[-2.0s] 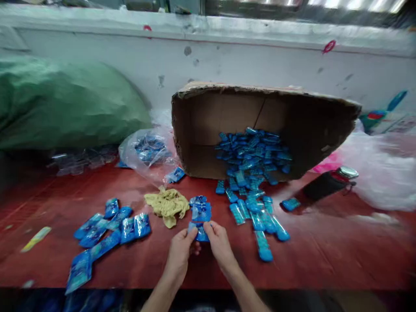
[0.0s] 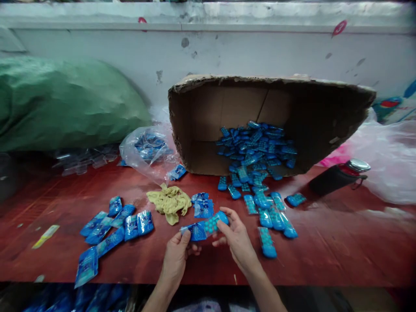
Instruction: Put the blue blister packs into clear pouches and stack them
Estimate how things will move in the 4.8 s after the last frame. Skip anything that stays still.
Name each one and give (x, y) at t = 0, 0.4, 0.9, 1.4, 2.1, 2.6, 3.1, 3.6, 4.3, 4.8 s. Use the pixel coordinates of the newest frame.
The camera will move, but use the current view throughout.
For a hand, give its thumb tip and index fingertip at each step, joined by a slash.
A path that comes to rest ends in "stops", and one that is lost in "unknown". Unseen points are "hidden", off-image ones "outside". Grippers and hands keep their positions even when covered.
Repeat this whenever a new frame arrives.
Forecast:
blue printed pouch: (194, 231) (192, 232) (193, 231) (192, 228) (198, 228) (203, 237) (204, 236) (132, 213) stops
blue blister pack: (216, 223) (215, 226) (211, 230) (202, 232) (202, 236) (206, 243) (207, 240) (133, 216) stops
left hand: (193, 230)/(193, 237) (190, 230)/(190, 238) (191, 229)/(192, 234) (196, 226)/(197, 228) (198, 229)/(205, 224) (205, 241)/(213, 235) (207, 238)/(212, 237) (134, 224)/(149, 215) (202, 227)/(203, 218) (199, 213)/(195, 207)
right hand: (218, 220)/(221, 209) (218, 228)/(221, 215) (213, 236)/(219, 222) (208, 241)/(209, 228) (204, 248)/(209, 220) (206, 265)/(204, 222) (208, 252)/(206, 220) (208, 216)/(206, 213) (201, 195)/(200, 192) (207, 200)/(204, 203)

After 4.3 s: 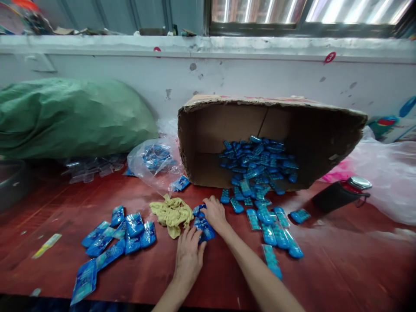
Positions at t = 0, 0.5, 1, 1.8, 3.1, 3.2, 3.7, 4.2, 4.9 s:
blue printed pouch: (201, 212) (202, 217) (192, 231) (182, 238) (192, 239) (195, 240) (201, 246) (194, 244) (195, 246)
blue blister pack: (272, 262) (272, 262) (272, 262) (272, 262) (272, 262) (272, 262) (257, 251) (225, 248) (214, 251)
left hand: (205, 241)/(205, 232) (202, 226)/(198, 220) (195, 234)/(194, 232) (186, 237)/(187, 237) (193, 238)/(193, 239) (196, 239)/(194, 242) (197, 243)/(198, 243) (192, 245)/(193, 248) (193, 243)/(193, 250)
right hand: (204, 207)/(203, 204) (210, 213)/(207, 216) (202, 227)/(202, 235) (188, 230)/(186, 240) (198, 232)/(199, 245) (201, 234)/(203, 250) (258, 252)/(258, 239) (221, 242)/(222, 230) (209, 252)/(204, 245)

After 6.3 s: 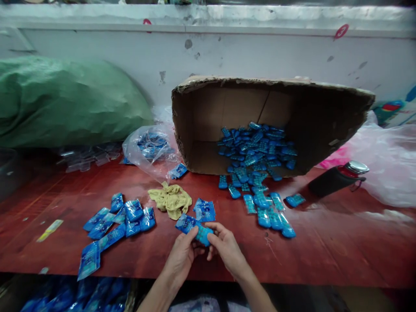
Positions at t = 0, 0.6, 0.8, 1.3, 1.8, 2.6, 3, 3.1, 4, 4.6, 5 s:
blue printed pouch: (187, 224) (192, 227) (191, 228) (196, 229) (195, 228) (197, 233) (199, 235) (198, 235) (196, 233) (196, 236) (194, 232)
blue blister pack: (203, 234) (204, 236) (201, 234) (204, 237) (203, 236) (204, 242) (205, 243) (205, 243) (202, 239) stops
left hand: (199, 228)/(203, 232) (200, 229)/(205, 228) (197, 227)/(200, 226) (200, 228)/(203, 229) (198, 225)/(201, 226) (200, 232)/(209, 237) (203, 234)/(212, 243) (203, 233)/(213, 247) (193, 226)/(196, 233) (190, 222)/(194, 220) (200, 229)/(200, 233)
right hand: (205, 235)/(203, 228) (205, 241)/(206, 233) (219, 236)/(215, 228) (209, 242)/(205, 230) (205, 243)/(206, 227) (206, 253)/(203, 224) (206, 252)/(202, 225) (206, 251)/(202, 225) (204, 240)/(204, 236) (201, 242)/(202, 236) (202, 247)/(203, 238)

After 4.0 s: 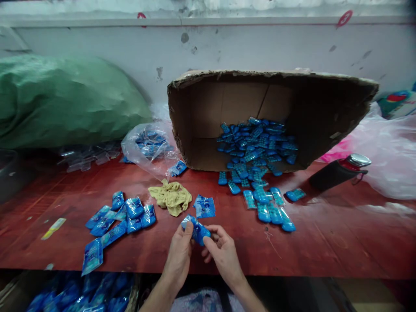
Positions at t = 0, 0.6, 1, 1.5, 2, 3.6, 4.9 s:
left hand: (192, 222)/(195, 228) (189, 219)/(193, 217) (199, 225)/(199, 229) (201, 231)/(209, 233) (200, 228)/(206, 237) (202, 229)/(209, 237) (198, 229)/(201, 228)
right hand: (203, 236)/(203, 232) (201, 238)/(201, 232) (201, 243)/(202, 233) (205, 251)/(202, 223) (205, 240)/(202, 226) (209, 234)/(206, 226) (201, 236)/(200, 224)

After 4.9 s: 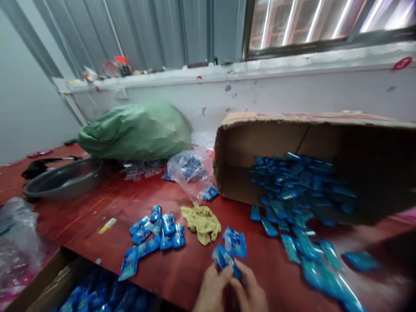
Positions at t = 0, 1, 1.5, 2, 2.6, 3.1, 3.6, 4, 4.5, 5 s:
blue printed pouch: (226, 261) (228, 262) (224, 265) (224, 268) (219, 268) (219, 268) (219, 263) (230, 260) stops
blue blister pack: (229, 266) (231, 267) (229, 271) (229, 273) (224, 274) (225, 274) (223, 269) (233, 266) stops
yellow rag: (202, 222) (202, 222) (202, 222) (202, 222) (202, 222) (202, 222) (202, 222) (202, 222) (201, 213) (205, 219)
left hand: (231, 265)/(232, 265) (224, 263)/(235, 275) (225, 259)/(222, 257) (225, 260)/(221, 260) (219, 258)/(216, 258) (223, 259)/(217, 252) (223, 258)/(221, 259) (213, 244)/(212, 234) (204, 210)/(204, 205) (230, 251)/(231, 253)
right hand: (232, 275)/(230, 260) (238, 266)/(235, 268) (237, 269)/(229, 275) (233, 279)/(226, 273) (232, 278)/(224, 266) (229, 278)/(225, 270) (230, 283)/(222, 267) (236, 268)/(234, 260) unknown

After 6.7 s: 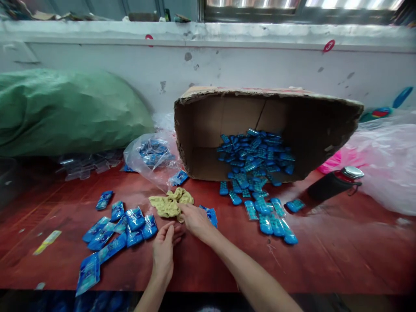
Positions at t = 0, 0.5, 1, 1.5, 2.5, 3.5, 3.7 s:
blue printed pouch: hidden (203, 218) (202, 228) (203, 234) (199, 230) (196, 237) (195, 236)
blue blister pack: (235, 198) (235, 198) (235, 198) (235, 198) (229, 197) (228, 211) (228, 215)
left hand: (175, 225)/(175, 223) (195, 227)/(190, 224) (208, 234)/(206, 232) (203, 230)/(203, 232) (196, 230)/(196, 236) (194, 235)/(193, 242) (193, 234)/(193, 242)
right hand: (184, 215)/(181, 209) (212, 219)/(210, 222) (210, 229)/(206, 234) (207, 229)/(206, 232) (232, 204)/(228, 201) (217, 226)/(215, 214) (217, 227)/(215, 216)

